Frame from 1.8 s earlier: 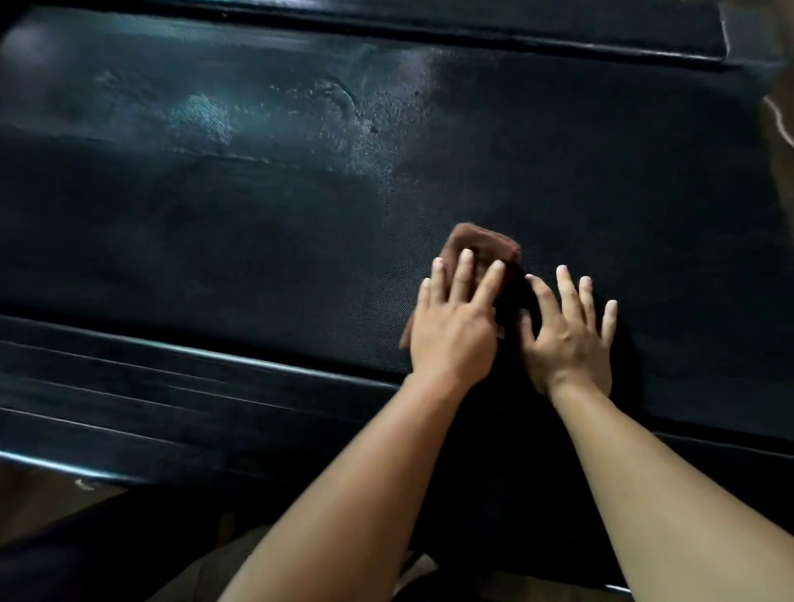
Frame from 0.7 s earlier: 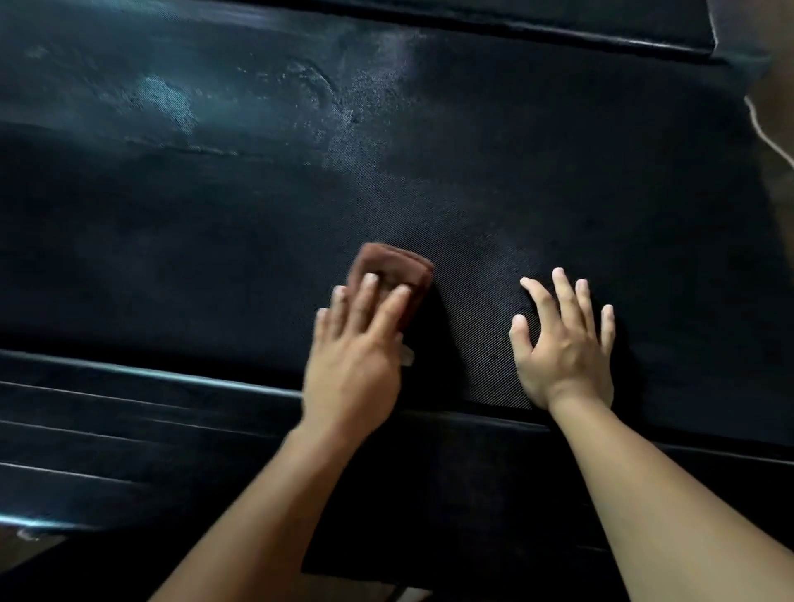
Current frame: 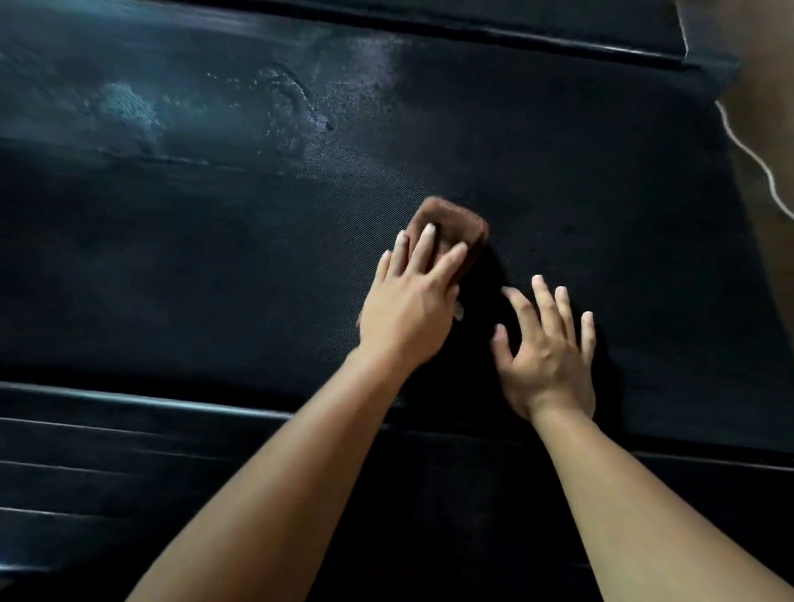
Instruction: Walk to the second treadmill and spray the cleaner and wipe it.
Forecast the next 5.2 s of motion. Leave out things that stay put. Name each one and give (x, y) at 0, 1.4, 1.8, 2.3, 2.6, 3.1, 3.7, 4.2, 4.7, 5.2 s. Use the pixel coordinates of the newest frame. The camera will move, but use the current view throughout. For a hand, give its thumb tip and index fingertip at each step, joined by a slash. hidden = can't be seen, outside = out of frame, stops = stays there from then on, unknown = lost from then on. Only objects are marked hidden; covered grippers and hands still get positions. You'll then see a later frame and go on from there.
folded brown cleaning cloth: (437, 242) (290, 250) (431, 220) (315, 281) (382, 281) (595, 319) (418, 230) (617, 310) (430, 230) (589, 305)
left hand: (451, 289)/(460, 244) (315, 274)/(308, 233) (447, 255)/(455, 221) (329, 319)/(332, 275) (405, 307)/(404, 259) (613, 361)/(630, 315) (435, 263)/(433, 218) (622, 356)/(632, 318) (448, 267)/(443, 222) (587, 346)/(619, 306)
right hand: (501, 329)/(508, 290) (499, 329)/(506, 291) (500, 330)/(507, 291) (500, 330)/(507, 291) (601, 384)/(621, 337) (663, 438)/(681, 389) stops

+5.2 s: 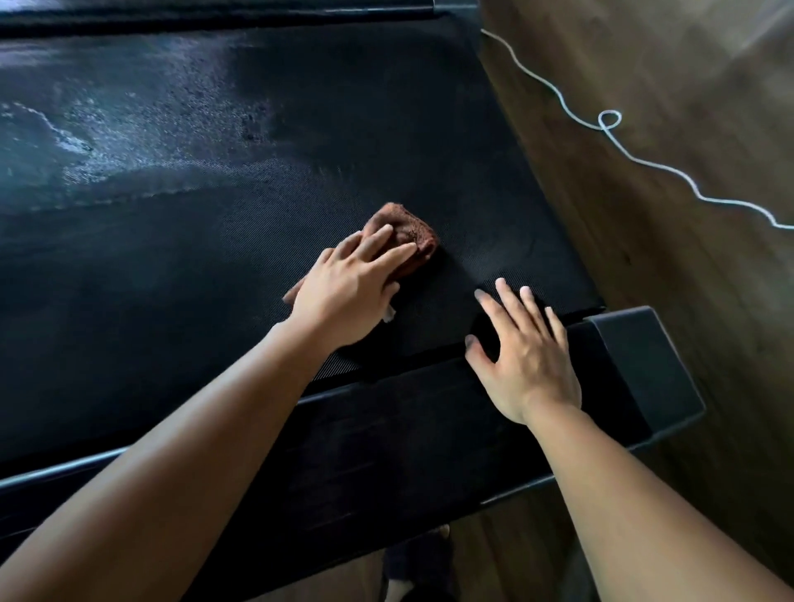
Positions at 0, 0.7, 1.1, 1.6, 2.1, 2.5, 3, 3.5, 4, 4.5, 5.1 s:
folded brown cleaning cloth: (385, 246) (351, 246) (177, 247) outside outside outside outside outside outside outside outside
left hand: (396, 282)/(410, 238) (351, 277)/(370, 234) (180, 284)/(196, 224) outside outside outside outside outside outside outside outside
right hand: (472, 337)/(481, 291) (472, 337)/(484, 302) (381, 336)/(386, 307) outside outside outside outside outside outside stops

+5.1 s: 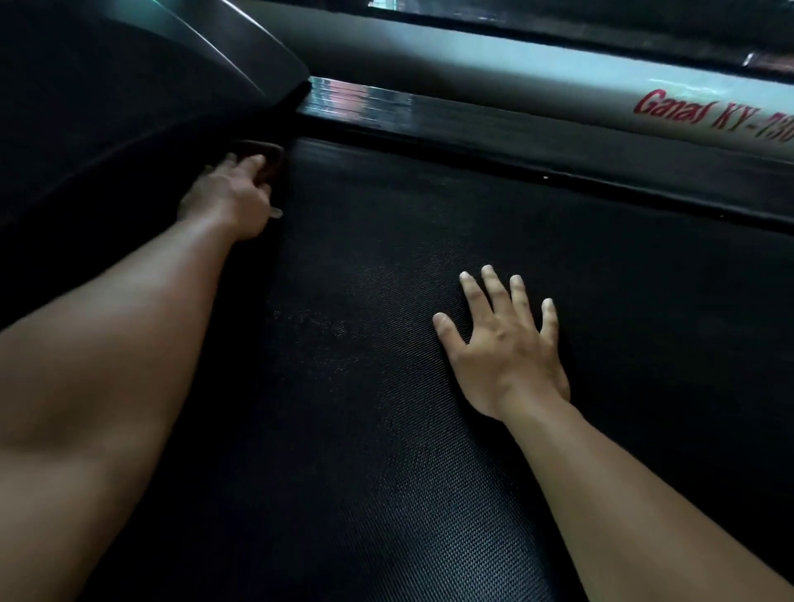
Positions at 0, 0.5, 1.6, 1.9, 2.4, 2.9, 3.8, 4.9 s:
folded brown cleaning cloth: (251, 165) (385, 182) (194, 269) (200, 235) (469, 347) (413, 287) (454, 277) (559, 283)
left hand: (265, 184)/(255, 154) (401, 208)/(406, 173) (223, 288)/(209, 249) (241, 261)/(220, 222) (492, 390)/(496, 330) (444, 312)/(432, 267) (486, 302)/(474, 256) (585, 322)/(584, 271)
right hand: (442, 310)/(469, 267) (443, 313)/(469, 268) (451, 317)/(476, 272) (453, 321)/(478, 275) (624, 380)/(637, 328) (679, 422)/(686, 360) (675, 415)/(682, 357) (675, 416)/(681, 358)

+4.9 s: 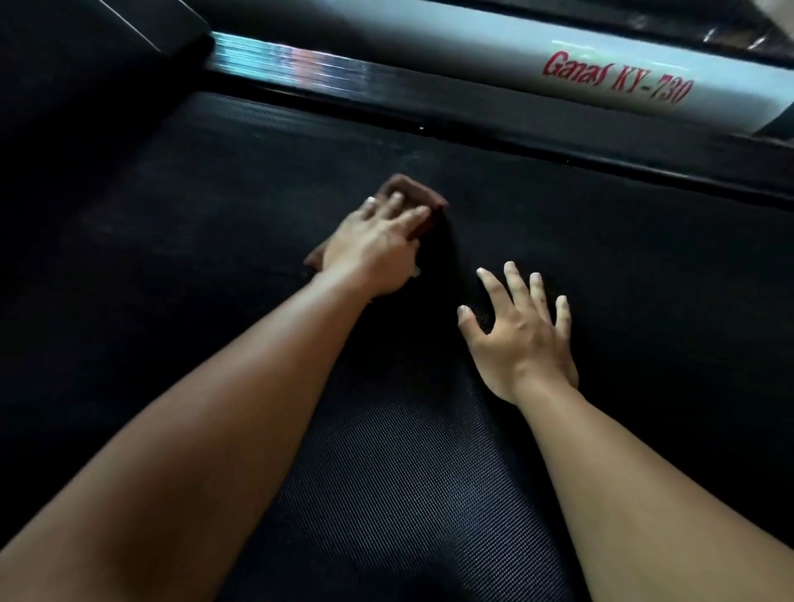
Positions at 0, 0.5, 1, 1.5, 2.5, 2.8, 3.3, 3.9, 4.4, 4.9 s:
folded brown cleaning cloth: (397, 211) (258, 224) (390, 203) (272, 183) (309, 188) (362, 145) (396, 229) (415, 224) (335, 192) (389, 256)
left hand: (416, 242)/(421, 201) (278, 255)/(277, 215) (408, 229)/(419, 190) (293, 206)/(289, 170) (327, 214)/(328, 177) (385, 170)/(380, 136) (402, 260)/(417, 219) (433, 252)/(441, 209) (355, 217)/(354, 179) (401, 283)/(414, 236)

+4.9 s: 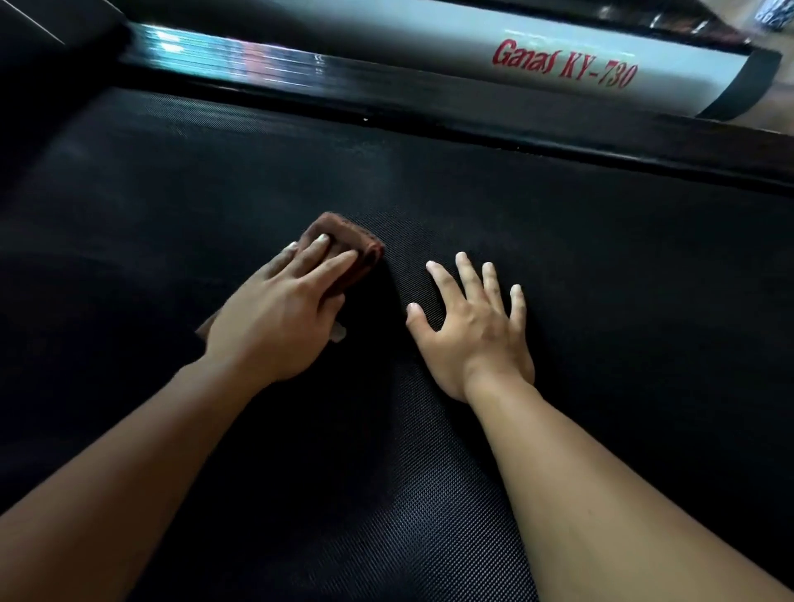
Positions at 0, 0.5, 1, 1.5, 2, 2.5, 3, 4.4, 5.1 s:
folded brown cleaning cloth: (326, 257) (308, 210) (477, 282) (373, 211) (419, 298) (423, 194) (370, 223) (377, 148) (423, 208)
left hand: (342, 287)/(353, 234) (332, 233)/(329, 191) (497, 331)/(510, 277) (400, 244)/(391, 196) (437, 340)/(439, 289) (448, 225)/(446, 180) (384, 261)/(392, 213) (396, 166)/(396, 129) (430, 232)/(444, 195)
right hand: (413, 303)/(435, 257) (431, 302)/(444, 265) (550, 321)/(558, 285) (553, 316)/(554, 280) (548, 311)/(555, 278) (542, 312)/(556, 276) stops

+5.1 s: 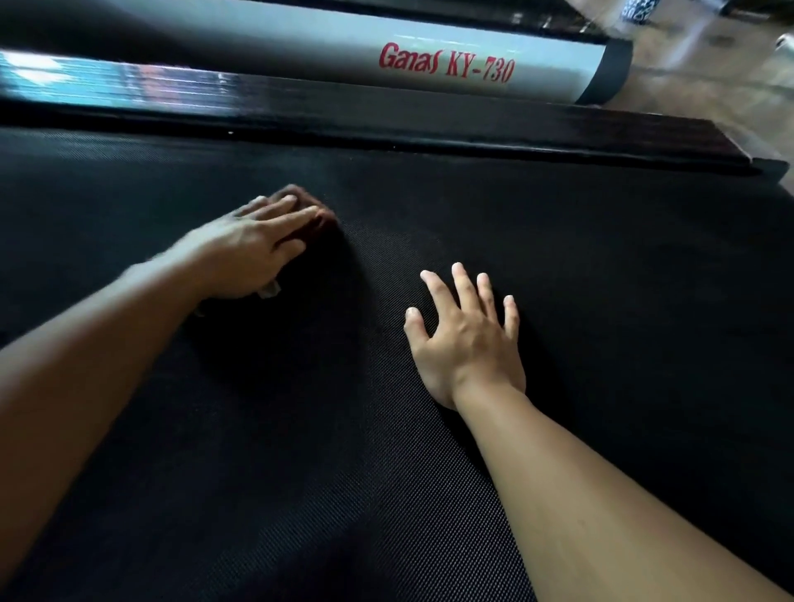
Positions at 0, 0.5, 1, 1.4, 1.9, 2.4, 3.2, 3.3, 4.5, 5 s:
folded brown cleaning cloth: (288, 218) (310, 193) (283, 269) (476, 268) (473, 344) (469, 257) (401, 239) (450, 232) (557, 258) hidden
left hand: (299, 243)/(311, 203) (333, 213)/(340, 177) (301, 288)/(300, 240) (506, 282)/(488, 244) (499, 370)/(485, 314) (500, 276)/(477, 240) (427, 255)/(408, 220) (483, 266)/(460, 241) (587, 287)/(567, 252) unknown
right hand: (412, 308)/(426, 267) (414, 308)/(430, 269) (458, 319)/(454, 293) (598, 344)/(589, 309) (622, 354)/(614, 311) stops

